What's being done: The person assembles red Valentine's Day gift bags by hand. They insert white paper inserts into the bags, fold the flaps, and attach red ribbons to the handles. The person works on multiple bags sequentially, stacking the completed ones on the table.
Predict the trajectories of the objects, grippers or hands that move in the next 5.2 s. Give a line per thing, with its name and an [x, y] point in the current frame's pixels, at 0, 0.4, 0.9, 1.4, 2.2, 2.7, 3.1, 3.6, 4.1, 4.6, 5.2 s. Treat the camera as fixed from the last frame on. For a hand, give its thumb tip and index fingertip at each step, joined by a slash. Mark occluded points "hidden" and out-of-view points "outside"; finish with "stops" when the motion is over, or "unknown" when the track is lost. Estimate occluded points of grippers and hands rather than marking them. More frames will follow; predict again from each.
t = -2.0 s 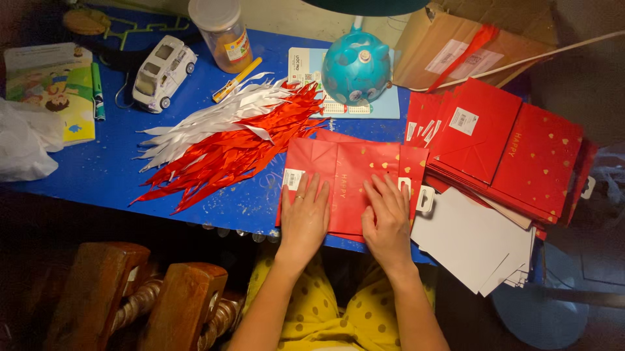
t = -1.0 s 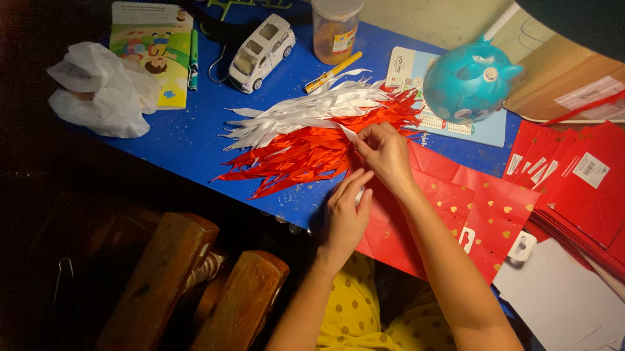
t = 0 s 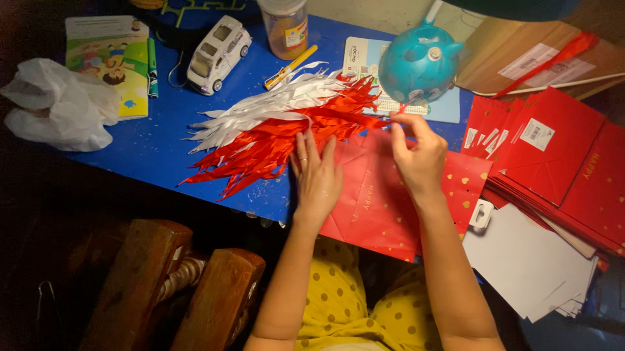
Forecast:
red Valentine's gift bag: [363, 195] [363, 195] [365, 197] [360, 195] [361, 196] [372, 194] [367, 198] [367, 198] [370, 196] [421, 196] [441, 174]
red satin ribbon: [366, 120] [514, 245] [500, 245] [495, 243] [494, 245] [438, 228] [356, 138] hidden hidden hidden hidden
left hand: [338, 166]/[331, 136] [383, 203]/[383, 181] [420, 243]/[412, 221] [390, 230]/[386, 210] [397, 237]/[393, 210] [425, 248]/[422, 211] [314, 161]/[311, 145] [410, 227]/[415, 204] [405, 220]/[409, 209] [419, 214]/[442, 204] [406, 189]/[435, 170]
right hand: [395, 125]/[394, 117] outside [593, 273]/[591, 269] [414, 227]/[415, 221] [408, 229]/[410, 226] [434, 234]/[436, 227] [419, 123]/[418, 115] [443, 183]/[433, 172] [440, 228]/[434, 227] [406, 198]/[403, 192] [446, 243]/[438, 223]

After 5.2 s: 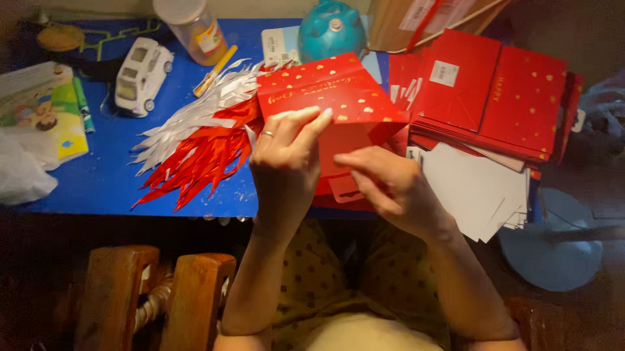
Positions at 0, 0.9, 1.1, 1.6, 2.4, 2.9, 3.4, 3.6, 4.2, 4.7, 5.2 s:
red Valentine's gift bag: [332, 117] [336, 118] [338, 117] [346, 109] [339, 105] [332, 138] [348, 153] [350, 151] [334, 144] [327, 146] [308, 126]
white paper insert: [469, 190] [468, 192] [480, 212] hidden hidden [353, 168] hidden hidden hidden hidden [327, 155]
left hand: [310, 140]/[323, 113] [334, 157]/[334, 148] [339, 133]/[337, 122] [332, 53]/[329, 42] [307, 61]/[310, 47] [307, 84]/[307, 75] [319, 99]/[318, 95] [319, 96]/[323, 96] [316, 135]/[337, 92] [278, 154]/[298, 94] [273, 140]/[237, 77]
right hand: [359, 178]/[346, 162] [513, 195]/[531, 196] [472, 203]/[484, 188] [393, 117]/[390, 116] [309, 107]/[310, 109] [292, 161]/[291, 165] [301, 196]/[300, 197] [293, 192]/[292, 194] [274, 189]/[272, 189] [295, 191]/[294, 189] [398, 169]/[397, 19]

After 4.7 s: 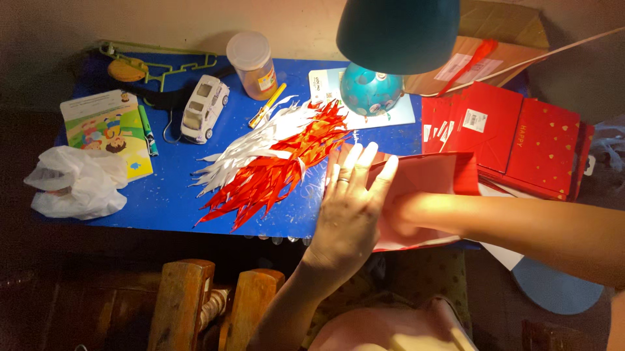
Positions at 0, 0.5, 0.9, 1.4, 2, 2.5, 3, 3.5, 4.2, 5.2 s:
red Valentine's gift bag: [405, 195] [396, 181] [391, 176] [386, 185] [383, 171] [380, 183] [395, 183] [382, 179] [389, 177] [383, 185]
left hand: [366, 200]/[389, 156] [366, 190]/[336, 138] [331, 188]/[318, 155] [340, 182]/[337, 162] [467, 205]/[437, 183] [464, 202]/[465, 201] [379, 201]/[315, 145] [352, 186]/[285, 138] [379, 240]/[380, 216] [384, 203]/[379, 177]
right hand: [366, 226]/[359, 222] [478, 224]/[478, 113] [468, 150]/[439, 128] [443, 176]/[429, 162] [414, 205]/[413, 183] [399, 205]/[405, 190] [452, 213]/[462, 131] [414, 171]/[426, 102] [447, 219]/[426, 201] [386, 202]/[385, 177]

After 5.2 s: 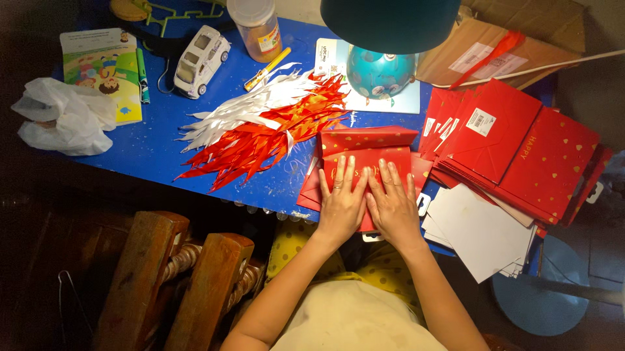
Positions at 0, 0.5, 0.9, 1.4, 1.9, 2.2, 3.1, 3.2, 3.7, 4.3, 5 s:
left hand: [365, 197]/[364, 169] [334, 152]/[326, 143] [337, 150]/[316, 126] [324, 169]/[334, 149] [357, 191]/[349, 162] [362, 192]/[345, 159] [361, 190]/[344, 159] [362, 189]/[345, 158] [363, 189]/[353, 157] [349, 199]/[343, 166] [355, 164]/[357, 162]
right hand: [367, 196]/[371, 170] [367, 199]/[370, 174] [374, 192]/[377, 180] [378, 188]/[380, 177] [361, 190]/[371, 162] [375, 191]/[391, 164] [411, 175]/[418, 153] [410, 177]/[409, 161] [412, 197]/[414, 184] [377, 153]/[380, 140] [378, 168]/[360, 166]

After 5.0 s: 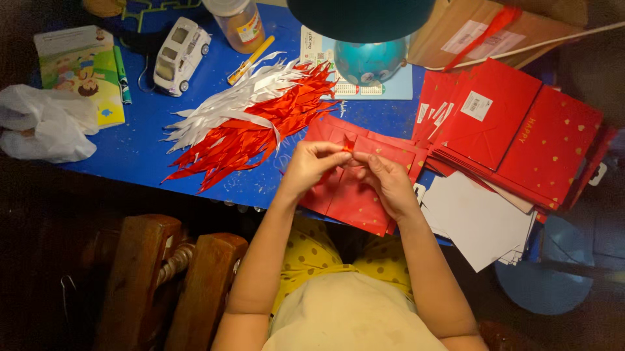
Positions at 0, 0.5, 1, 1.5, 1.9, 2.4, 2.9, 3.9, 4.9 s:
red satin ribbon: [349, 146] [406, 217] [432, 231] [381, 203] [378, 209] [380, 202] [362, 190] [365, 188] [367, 205]
left hand: [347, 155]/[350, 152] [388, 225]/[389, 230] [392, 222]/[382, 193] [360, 203]/[363, 192] [366, 205]/[369, 197] [366, 192]/[368, 190] [335, 163]/[338, 161] [334, 154]/[334, 154] [367, 169]/[374, 165]
right hand: [371, 158]/[353, 156] [454, 183]/[440, 180] [419, 207]/[416, 204] [380, 205]/[382, 201] [380, 209]/[382, 204] [388, 200]/[396, 191] [393, 209]/[383, 201] [382, 199]/[385, 197] [398, 187]/[409, 166]

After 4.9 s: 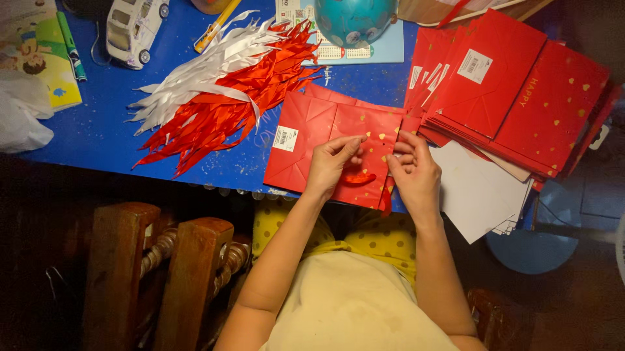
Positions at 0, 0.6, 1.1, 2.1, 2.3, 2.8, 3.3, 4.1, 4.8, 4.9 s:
red Valentine's gift bag: [333, 150] [332, 151] [332, 150] [330, 150] [330, 150] [337, 149] [336, 141] [333, 142] [338, 124] [338, 133]
red satin ribbon: [357, 178] [354, 159] [363, 171] [363, 164] [365, 166] [386, 158] [380, 165] hidden hidden hidden
left hand: [356, 140]/[364, 135] [323, 130]/[326, 116] [371, 147]/[366, 138] [358, 135]/[359, 141] [363, 146]/[362, 140] [379, 169]/[368, 152] [368, 167]/[363, 146] [363, 171]/[367, 140] [290, 124]/[292, 133] [254, 117]/[264, 112]
right hand: [390, 157]/[401, 134] [385, 156]/[394, 137] [382, 159]/[386, 142] [388, 150]/[383, 148] [392, 149]/[387, 148] [432, 146]/[427, 141] [405, 184]/[388, 179] [423, 160]/[420, 145] [403, 177]/[391, 165] [391, 175]/[375, 166]

